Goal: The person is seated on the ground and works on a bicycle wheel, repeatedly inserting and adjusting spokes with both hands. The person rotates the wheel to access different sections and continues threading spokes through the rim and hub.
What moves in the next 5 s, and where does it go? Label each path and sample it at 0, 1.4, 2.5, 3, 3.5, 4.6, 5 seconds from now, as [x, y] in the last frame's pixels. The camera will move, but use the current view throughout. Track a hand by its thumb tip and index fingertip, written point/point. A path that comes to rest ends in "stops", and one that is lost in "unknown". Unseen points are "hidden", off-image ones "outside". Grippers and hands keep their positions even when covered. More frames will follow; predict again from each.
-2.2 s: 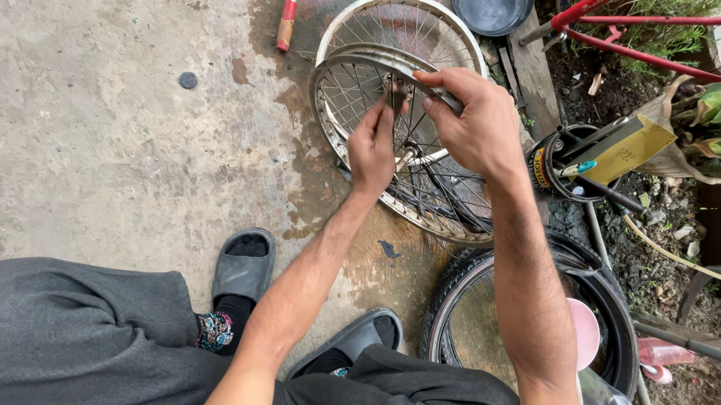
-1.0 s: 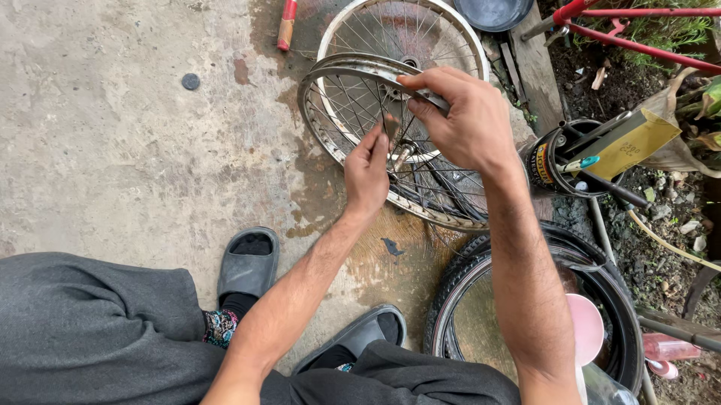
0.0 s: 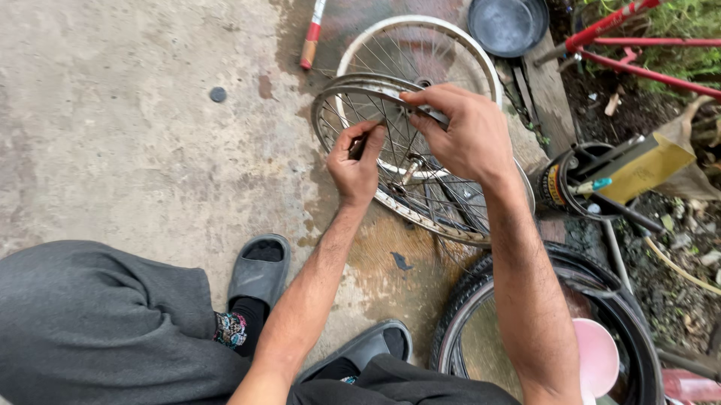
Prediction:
small folded piece of sandpaper: [359, 145] [362, 115] [374, 135] [371, 126] [380, 151] [393, 145] [405, 147]
left hand: [378, 134]/[374, 128] [387, 105]/[376, 106] [396, 125]/[384, 133] [393, 114]/[381, 126] [399, 143]/[393, 148] [403, 139]/[399, 135] [409, 143]/[407, 141]
right hand: [413, 117]/[407, 95] [416, 116]/[411, 94] [419, 114]/[416, 95] [419, 113]/[416, 92] [420, 113]/[418, 94] [430, 116]/[426, 90] [439, 114]/[436, 89]

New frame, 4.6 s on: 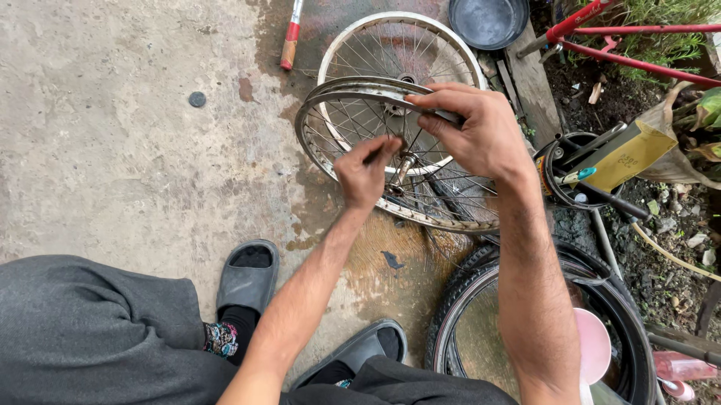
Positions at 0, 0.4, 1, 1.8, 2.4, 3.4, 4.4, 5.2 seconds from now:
grey-rimmed spoked bicycle wheel: [406, 155] [409, 154] [409, 154] [409, 155] [408, 151] [413, 154] [414, 166] [398, 202]
small folded piece of sandpaper: [385, 150] [398, 152] [399, 130] [398, 152] [390, 161] [395, 160] [419, 121] [421, 184]
left hand: [395, 143]/[391, 139] [401, 147]/[399, 145] [396, 126]/[396, 124] [399, 145]/[398, 144] [402, 159]/[398, 154] [406, 152]/[406, 149] [427, 115]/[426, 114] [439, 192]/[429, 193]
right hand: [419, 121]/[414, 95] [429, 118]/[424, 94] [434, 116]/[429, 94] [434, 121]/[430, 99] [436, 119]/[433, 99] [451, 116]/[447, 96] [470, 143]/[471, 117] [486, 230]/[489, 219]

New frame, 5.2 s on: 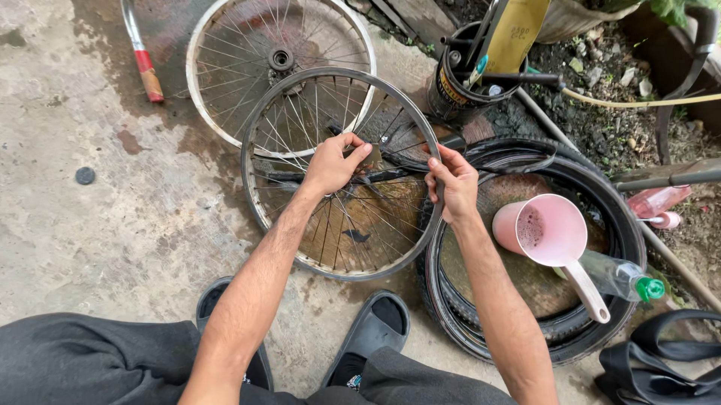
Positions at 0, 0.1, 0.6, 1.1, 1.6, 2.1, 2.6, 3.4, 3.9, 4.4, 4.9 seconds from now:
grey-rimmed spoked bicycle wheel: [342, 173] [342, 176] [341, 185] [342, 185] [342, 185] [342, 185] [326, 159] stops
small folded piece of sandpaper: [350, 149] [354, 151] [379, 154] [532, 211] [522, 201] [512, 190] [352, 160] [368, 152] [365, 159] [374, 163] [380, 153]
left hand: [369, 148]/[363, 152] [373, 150]/[367, 154] [395, 154]/[388, 155] [520, 199]/[512, 194] [545, 245]/[543, 233] [406, 177]/[408, 163] [345, 176]/[342, 166] [347, 164]/[338, 166] stops
right hand: [431, 158]/[430, 145] [432, 162]/[431, 150] [435, 165]/[445, 148] [544, 195]/[543, 192] [504, 233]/[508, 221] [515, 199]/[512, 193] [351, 163]/[354, 159] [366, 144]/[367, 145] [362, 147]/[366, 150] [367, 153]/[369, 159] [376, 146]/[377, 152]

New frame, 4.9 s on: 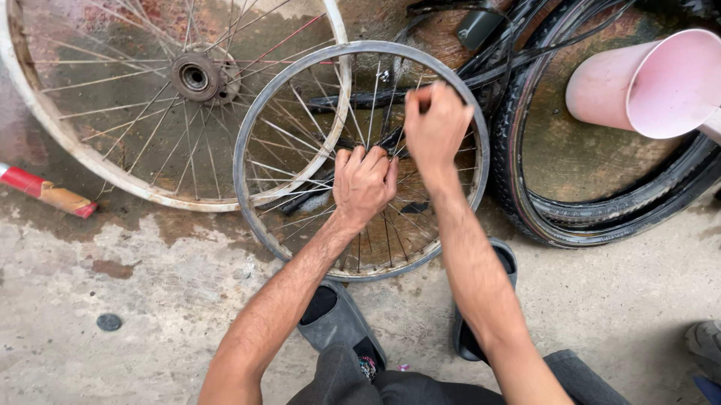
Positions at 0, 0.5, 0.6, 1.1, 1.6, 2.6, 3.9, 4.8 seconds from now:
small folded piece of sandpaper: [424, 106] [422, 98] [426, 83] [431, 101] [417, 133] hidden [400, 133] [416, 104]
left hand: [395, 160]/[385, 167] [394, 158]/[384, 165] [395, 158]/[384, 165] [395, 157]/[385, 164] [397, 163]/[384, 164] [393, 146]/[386, 111] [371, 127]/[369, 114] [371, 128]/[369, 120]
right hand: [412, 97]/[418, 107] [413, 82]/[422, 91] [420, 73]/[429, 82] [416, 88]/[417, 107] [404, 115]/[409, 124] [415, 112]/[422, 89] [407, 129]/[409, 106] [434, 98]/[415, 87]

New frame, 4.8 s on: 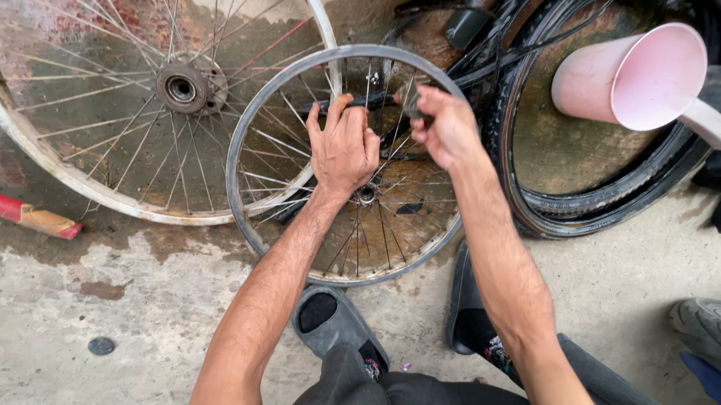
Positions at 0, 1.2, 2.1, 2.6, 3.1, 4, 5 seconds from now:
grey-rimmed spoked bicycle wheel: [354, 165] [346, 166] [349, 167] [350, 167] [351, 164] [361, 169] [373, 162]
left hand: [367, 128]/[364, 120] [369, 129]/[364, 124] [373, 127]/[366, 117] [372, 125]/[367, 115] [372, 124]/[367, 112] [375, 124]/[371, 119] [402, 124]/[392, 115]
right hand: [427, 94]/[407, 84] [415, 108]/[399, 98] [426, 104]/[413, 87] [419, 150]/[395, 142] [435, 135]/[405, 116] [425, 132]/[401, 115] [450, 145]/[434, 129]

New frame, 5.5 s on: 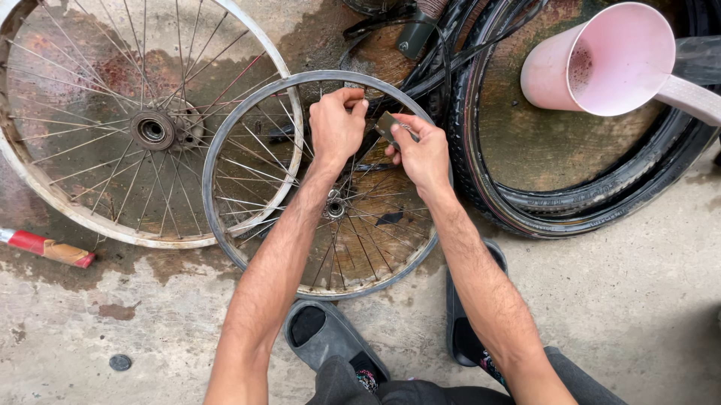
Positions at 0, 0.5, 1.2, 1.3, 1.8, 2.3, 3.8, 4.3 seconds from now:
grey-rimmed spoked bicycle wheel: [328, 185] [326, 190] [326, 195] [324, 197] [325, 199] [328, 200] [175, 340] [173, 304]
small folded piece of sandpaper: [388, 126] [381, 119] [357, 117] [355, 137] [359, 144] [360, 120] [54, 277] outside
left hand: [362, 101]/[359, 92] [353, 167]/[346, 168] [351, 185]/[343, 187] [349, 184]/[343, 186] [350, 185]/[344, 184] [353, 183]/[345, 186] [170, 323]/[167, 329] [170, 296]/[163, 291]
right hand: [392, 126]/[390, 115] [380, 116]/[374, 107] [366, 125]/[359, 113] [369, 135]/[365, 120] [366, 139]/[362, 125] [370, 121]/[359, 113] [57, 277]/[22, 250] outside

